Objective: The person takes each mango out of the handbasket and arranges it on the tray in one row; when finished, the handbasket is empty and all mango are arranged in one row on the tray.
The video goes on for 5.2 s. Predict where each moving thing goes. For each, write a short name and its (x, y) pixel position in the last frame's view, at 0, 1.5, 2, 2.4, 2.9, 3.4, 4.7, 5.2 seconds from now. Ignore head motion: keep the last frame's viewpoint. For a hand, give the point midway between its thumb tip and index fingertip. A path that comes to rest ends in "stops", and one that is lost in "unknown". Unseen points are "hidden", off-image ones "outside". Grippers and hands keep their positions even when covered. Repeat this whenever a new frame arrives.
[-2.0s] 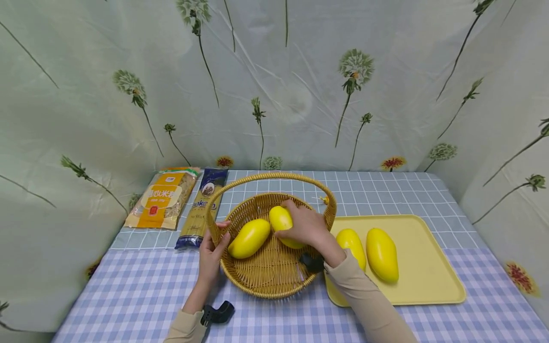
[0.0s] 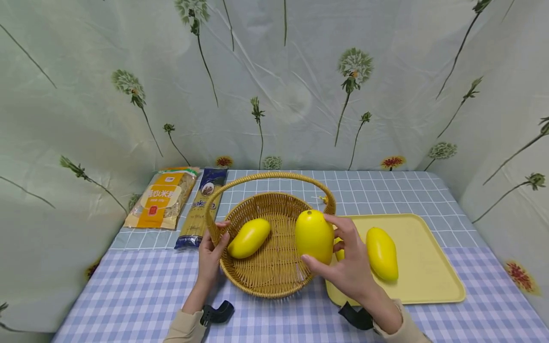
yellow mango: (314, 238) (400, 227) (413, 232) (410, 239) (406, 246) (403, 249) stops
right hand: (314, 239) (402, 221) (414, 224) (411, 232) (406, 236) (402, 239) (409, 240) (395, 239)

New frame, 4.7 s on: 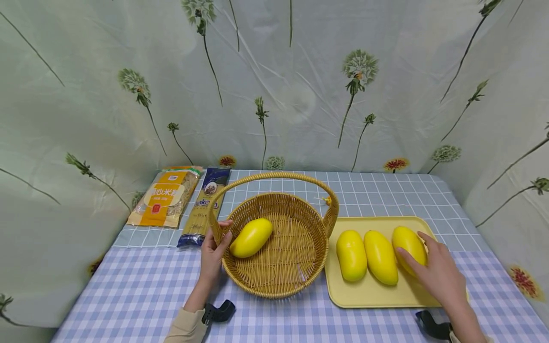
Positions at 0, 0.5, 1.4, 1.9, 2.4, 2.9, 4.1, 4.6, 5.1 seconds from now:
yellow mango: (252, 238) (252, 238) (252, 238) (252, 238) (252, 238) (252, 238) (251, 239) (255, 241) (262, 244)
right hand: (411, 243) (397, 242) (327, 252) (291, 249) (263, 235) (256, 223) (246, 237) (249, 240) (255, 242)

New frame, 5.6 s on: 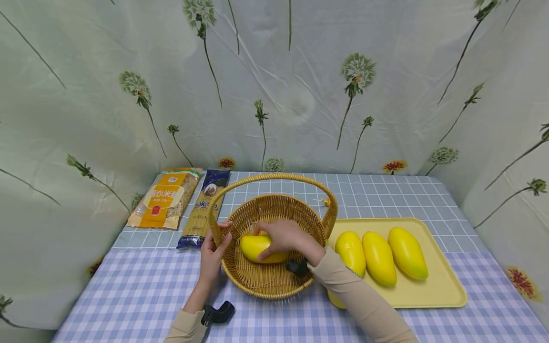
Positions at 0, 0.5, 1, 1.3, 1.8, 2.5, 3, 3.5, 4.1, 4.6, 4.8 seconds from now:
yellow mango: (264, 248) (266, 250) (269, 249) (270, 249) (268, 243) (266, 232) (276, 239) (298, 247) (331, 247) (367, 241) (381, 239)
right hand: (253, 249) (253, 249) (254, 250) (256, 247) (256, 241) (257, 232) (268, 239) (293, 249) (331, 250) (369, 241) (385, 238)

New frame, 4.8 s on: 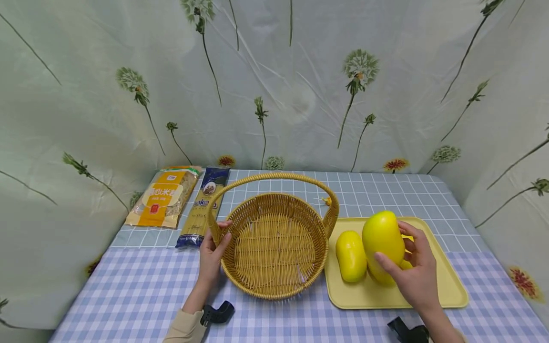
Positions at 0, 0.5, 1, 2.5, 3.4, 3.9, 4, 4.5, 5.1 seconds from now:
yellow mango: (383, 240) (410, 234) (421, 231) (436, 241) (431, 248) stops
right hand: (387, 238) (416, 233) (426, 231) (441, 235) (435, 242) stops

